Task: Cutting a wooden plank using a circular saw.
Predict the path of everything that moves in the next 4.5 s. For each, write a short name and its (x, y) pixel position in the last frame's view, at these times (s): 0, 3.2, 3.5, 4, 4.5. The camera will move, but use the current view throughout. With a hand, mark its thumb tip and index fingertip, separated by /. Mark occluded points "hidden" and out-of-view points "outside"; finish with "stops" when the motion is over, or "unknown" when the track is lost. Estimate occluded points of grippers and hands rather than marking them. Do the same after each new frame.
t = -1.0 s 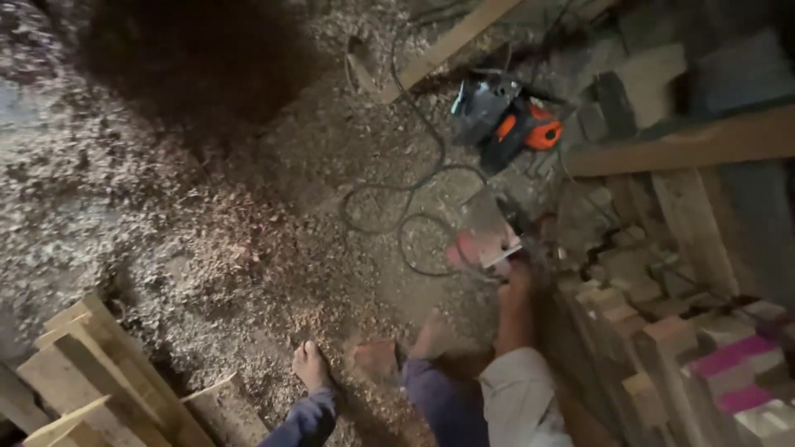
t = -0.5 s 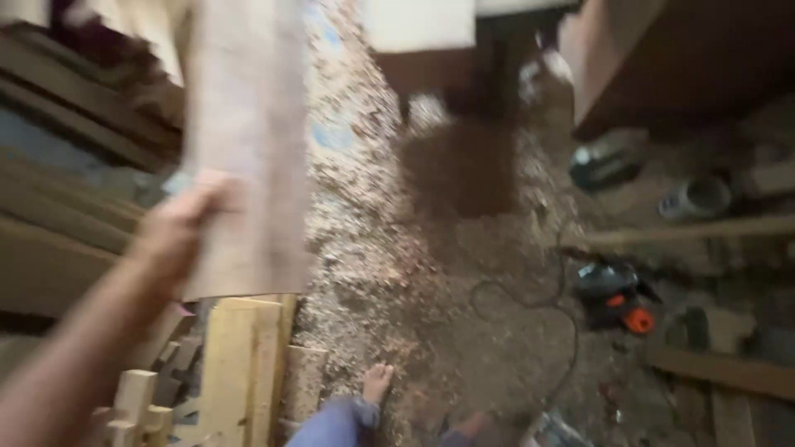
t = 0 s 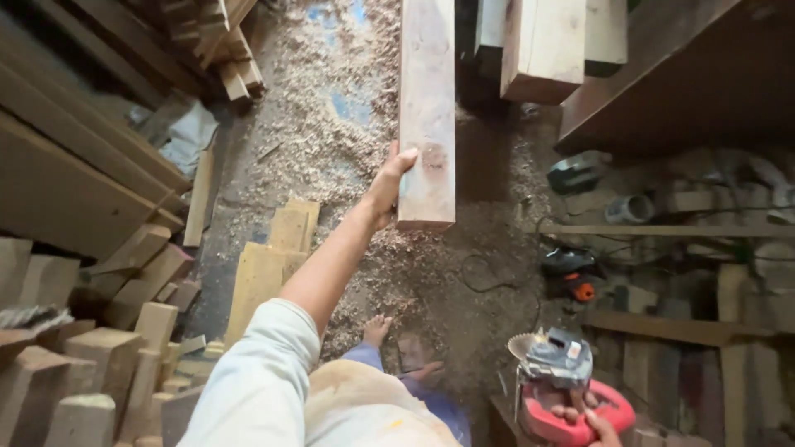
red-handled circular saw: hidden hidden (221, 310) (271, 266) (284, 256)
long wooden plank: (427, 112) (369, 88) (371, 114) (381, 98) (376, 91)
left hand: (414, 152)/(411, 138) (333, 113)/(350, 115) (340, 122)/(352, 130) (332, 157)/(400, 187) (363, 159)/(391, 197)

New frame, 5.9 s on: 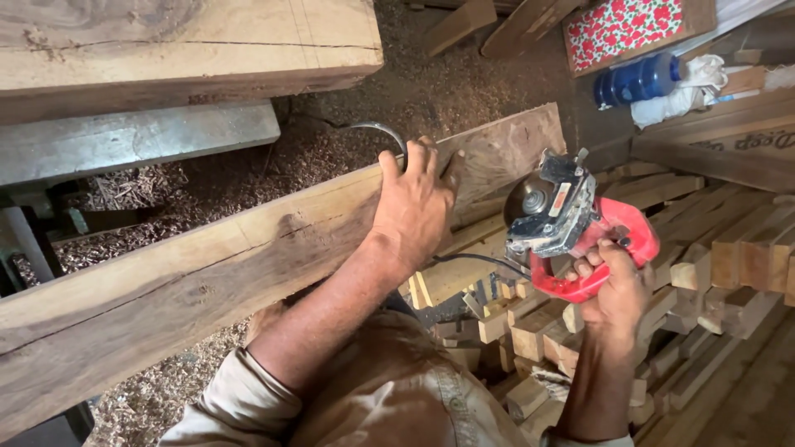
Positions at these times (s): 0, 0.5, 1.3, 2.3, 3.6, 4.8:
red-handled circular saw: (575, 228) (580, 219) (578, 200) (575, 189) (581, 160) (587, 140)
left hand: (433, 210)/(454, 149) (435, 206)/(453, 147) (434, 204)/(445, 149) (429, 199)/(434, 152) (426, 204)/(419, 166) (461, 194)/(414, 164)
right hand: (606, 242)/(609, 230) (611, 232)/(614, 221) (612, 212)/(614, 207) (608, 202)/(611, 198) (615, 164)/(615, 160) (622, 138)/(624, 134)

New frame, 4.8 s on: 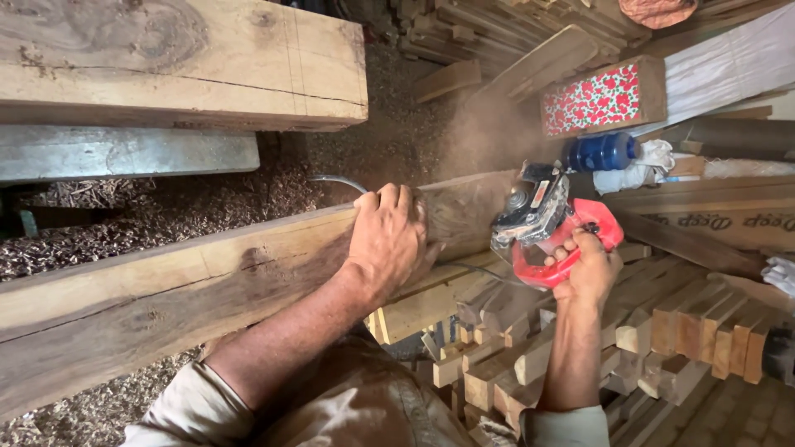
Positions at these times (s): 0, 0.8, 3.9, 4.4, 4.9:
red-handled circular saw: (550, 223) (609, 168) hidden hidden hidden
long wooden plank: (255, 279) (278, 253) (266, 174) (283, 138) (270, 175)
left hand: (441, 247)/(404, 211) (442, 244)/(443, 185) (361, 217)/(341, 190) (420, 112)/(369, 183) (393, 150)/(350, 193)
right hand: (578, 229)/(581, 226) (638, 165)/(639, 172) unknown

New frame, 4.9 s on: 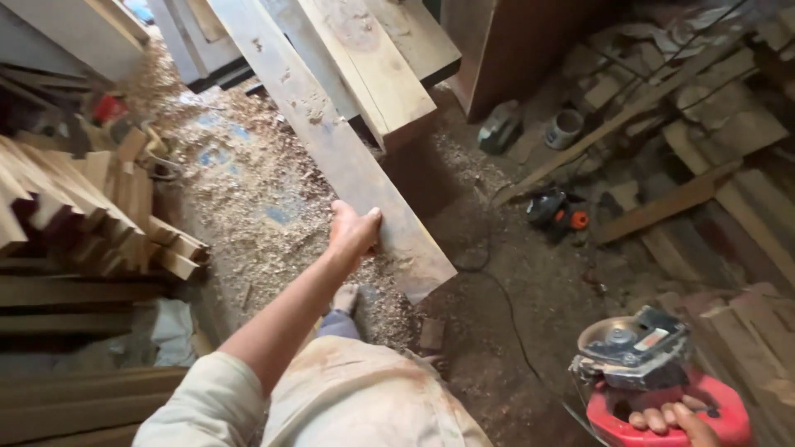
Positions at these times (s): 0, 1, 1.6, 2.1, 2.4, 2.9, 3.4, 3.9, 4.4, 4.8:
red-handled circular saw: hidden outside (399, 411) (406, 411) (403, 407) (409, 398) (415, 391) (420, 387) stops
long wooden plank: (323, 137) (347, 183) (345, 176) (357, 191) stops
left hand: (378, 207)/(346, 208) (367, 298)/(430, 247) (367, 275)/(421, 222) (372, 282)/(422, 223) (374, 282)/(421, 224) (376, 276)/(420, 225) stops

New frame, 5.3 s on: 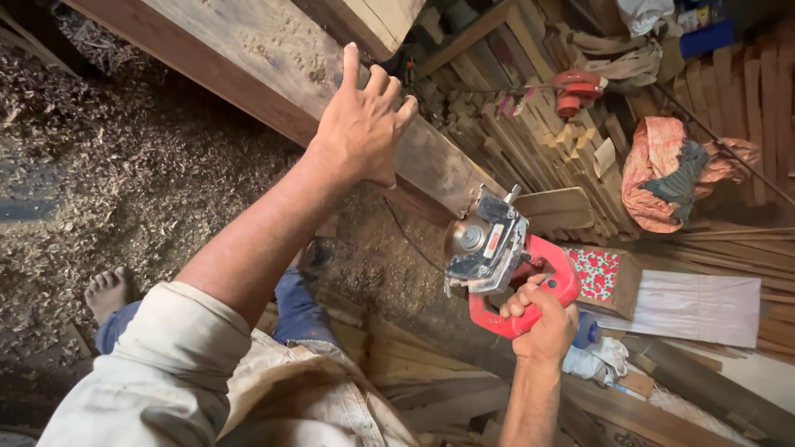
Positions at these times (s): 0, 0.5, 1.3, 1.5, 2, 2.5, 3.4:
red-handled circular saw: (507, 261) (509, 258) (511, 245) (512, 242) (515, 237) (517, 224) (561, 132)
long wooden plank: (292, 81) (292, 82) (283, 78) (280, 78) (282, 82) (283, 84) (252, 21)
left hand: (386, 187)/(410, 99) (385, 185)/(412, 97) (384, 182)/(410, 97) (386, 186)/(410, 97) (386, 183)/(408, 97) (388, 178)/(406, 97) (404, 165)/(398, 65)
right hand: (536, 287)/(536, 280) (538, 282)/(539, 275) (541, 269)/(542, 262) (542, 267)/(542, 260) (544, 259)/(545, 252) (548, 244)/(549, 239) (589, 145)/(588, 149)

